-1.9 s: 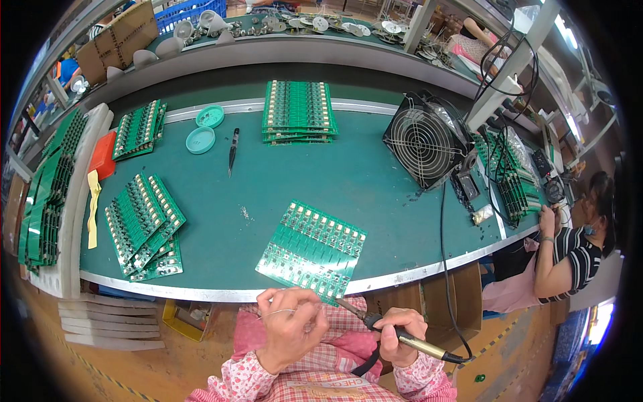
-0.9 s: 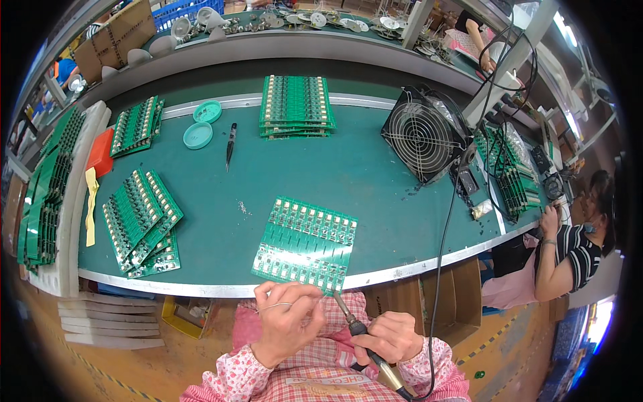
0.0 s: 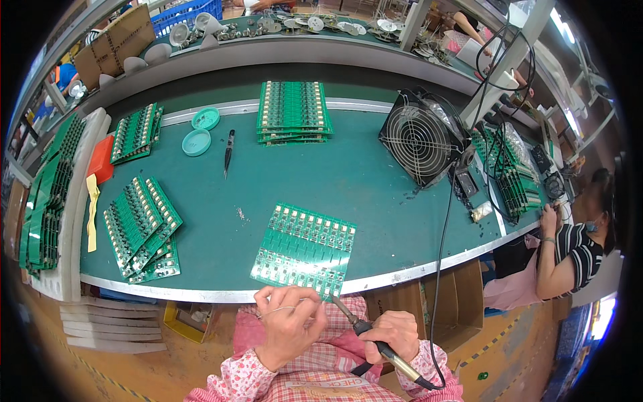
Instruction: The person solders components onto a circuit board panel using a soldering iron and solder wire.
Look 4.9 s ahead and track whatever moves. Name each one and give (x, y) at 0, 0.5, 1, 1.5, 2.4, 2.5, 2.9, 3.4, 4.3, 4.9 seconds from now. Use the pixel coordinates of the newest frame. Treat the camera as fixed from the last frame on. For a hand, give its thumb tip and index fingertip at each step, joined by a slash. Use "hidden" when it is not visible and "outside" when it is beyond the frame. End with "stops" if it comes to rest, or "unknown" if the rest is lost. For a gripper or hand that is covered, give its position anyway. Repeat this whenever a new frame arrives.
soldering iron: (380, 344) (387, 347) (386, 341) (378, 348) (488, 259) (496, 219) (480, 225) (347, 286) (415, 292) (398, 272)
solder wire: (286, 308) (284, 308) (286, 308) (286, 307) (279, 312) (273, 312) (276, 307) (291, 323) (273, 312) (278, 308)
left hand: (317, 308)/(314, 311) (317, 309)/(312, 315) (319, 309)/(313, 315) (318, 306)/(313, 310) (315, 314)/(301, 314) (313, 313)/(299, 313) (311, 305)/(306, 303) (314, 313)/(322, 304) (308, 316)/(303, 319) (310, 311)/(305, 314)
right hand: (361, 338)/(362, 335) (368, 340)/(370, 337) (368, 335)/(371, 331) (361, 341)/(361, 338) (481, 242)/(477, 240) (488, 203)/(486, 199) (467, 214)/(470, 205) (326, 310)/(338, 276) (403, 287)/(400, 283) (386, 265)/(384, 272)

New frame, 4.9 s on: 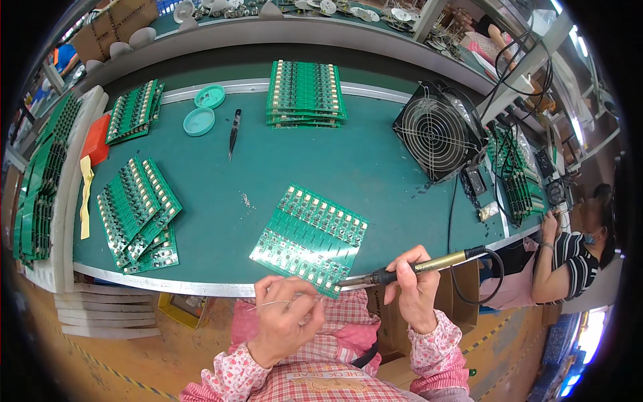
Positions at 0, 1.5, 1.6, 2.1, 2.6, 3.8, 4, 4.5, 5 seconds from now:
soldering iron: (410, 269) (404, 328) (402, 328) (389, 342) (415, 320) (410, 321) (405, 318) (403, 312) (402, 329)
right hand: (398, 261)/(394, 268) (385, 323)/(390, 319) (384, 323)/(389, 319) (370, 335)/(376, 328) (399, 316)/(400, 310) (396, 322)/(395, 315) (395, 313)/(393, 308) (395, 306)/(392, 303) (386, 326)/(388, 319)

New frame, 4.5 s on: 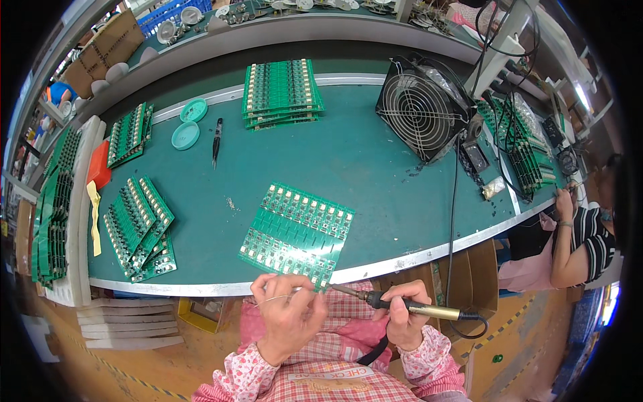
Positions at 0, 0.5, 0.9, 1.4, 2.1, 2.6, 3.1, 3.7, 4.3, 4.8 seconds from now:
soldering iron: (400, 305) (398, 324) (377, 343) (400, 280) (385, 253) (396, 234) (392, 235) (377, 248) (370, 249) (371, 242)
solder wire: (282, 296) (283, 297) (283, 296) (286, 300) (259, 298) hidden hidden hidden hidden hidden
green circuit board panel: (297, 236) (299, 236) (298, 235) (298, 236) (308, 242) (314, 213) (315, 193) (306, 194) (304, 191) (302, 186)
left hand: (314, 299)/(311, 300) (316, 299)/(310, 302) (317, 298)/(312, 300) (322, 297)/(309, 304) (301, 302)/(286, 308) (258, 219)/(269, 215) (270, 198)/(281, 190) (256, 204)/(263, 197) (251, 203)/(259, 195) (248, 192)/(258, 184)
right hand: (390, 299)/(388, 296) (380, 321)/(383, 313) (361, 334)/(362, 328) (382, 272)/(385, 260) (363, 246)/(372, 224) (371, 237)/(392, 215) (365, 239)/(395, 209) (345, 254)/(370, 226) (342, 251)/(361, 224) (347, 247)/(364, 219)

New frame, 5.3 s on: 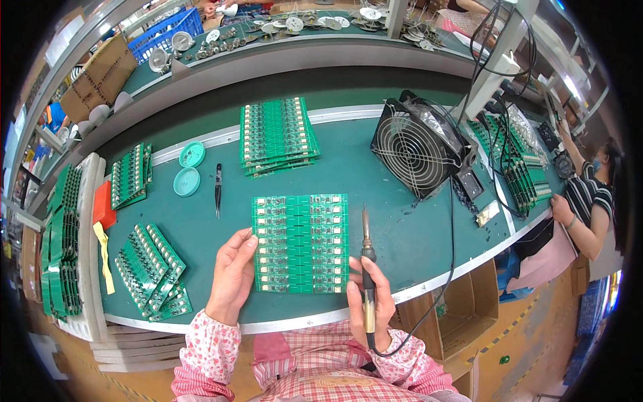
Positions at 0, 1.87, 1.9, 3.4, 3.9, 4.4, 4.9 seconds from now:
soldering iron: (369, 279) (371, 271) (372, 273) (364, 277) (361, 273) (343, 295) (361, 291)
green circuit board panel: (300, 244) (270, 140) (273, 137) (269, 126) stops
green circuit board panel: (142, 265) (142, 265) (142, 265) (142, 265) (151, 250) (222, 265) (328, 288)
left hand: (251, 239)/(260, 228) (234, 142)/(244, 141) (234, 138)/(244, 137) unknown
right hand: (348, 286)/(362, 259) (352, 279)/(368, 249) (352, 279)/(368, 250) (354, 273)/(359, 246) (351, 274)/(350, 255) (320, 303)/(328, 279) (344, 299)/(342, 282)

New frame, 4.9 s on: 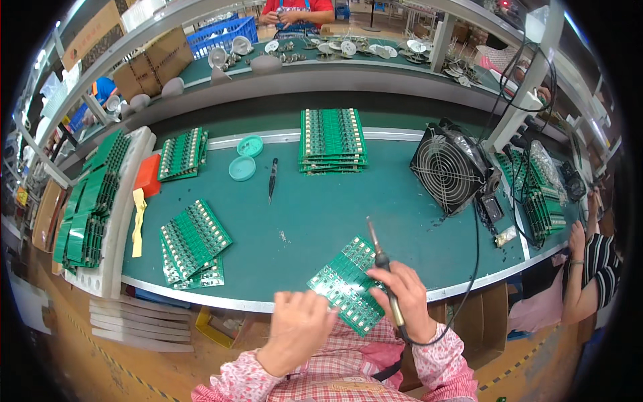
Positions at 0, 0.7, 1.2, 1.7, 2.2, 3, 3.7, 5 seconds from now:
soldering iron: (389, 285) (369, 316) (394, 278) (377, 336) (364, 334) (356, 341) (384, 282) (512, 206)
solder wire: hidden (292, 326) (275, 317) stops
green circuit board panel: (357, 284) (360, 281) (367, 279) (364, 275) stops
left hand: (333, 311)/(320, 310) (327, 335)/(319, 330) (306, 308)/(301, 309) (309, 311)/(308, 308) (310, 311)/(308, 310) (309, 310)/(308, 307) (308, 307)/(305, 308) (306, 313)/(301, 317)
right hand: (372, 293)/(374, 273) (350, 339)/(350, 325) (369, 312)/(376, 273) (361, 332)/(364, 325) (350, 329)/(351, 323) (346, 335)/(342, 330) (378, 268)/(376, 278) (507, 197)/(507, 190)

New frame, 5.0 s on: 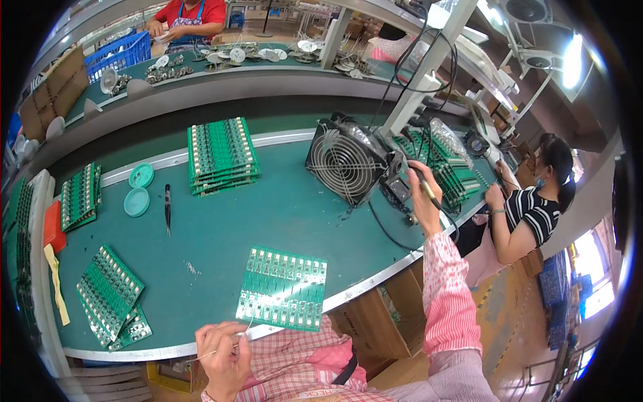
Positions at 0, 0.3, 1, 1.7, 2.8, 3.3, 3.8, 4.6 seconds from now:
soldering iron: (421, 181) (437, 202) (317, 345) (306, 361) (314, 280) (337, 302) (329, 338) (334, 348)
solder wire: (216, 351) (225, 348) (228, 351) (228, 349) stops
left hand: (242, 340)/(239, 346) (248, 334)/(247, 338) (253, 335)/(249, 340) (254, 334)/(249, 334) stops
right hand: (414, 174)/(413, 167) (425, 197)/(426, 187) (300, 342)/(303, 335) (296, 352)/(291, 350) (296, 276)/(302, 283) (325, 293)/(329, 298) (310, 336)/(315, 331) (313, 345)/(311, 339)

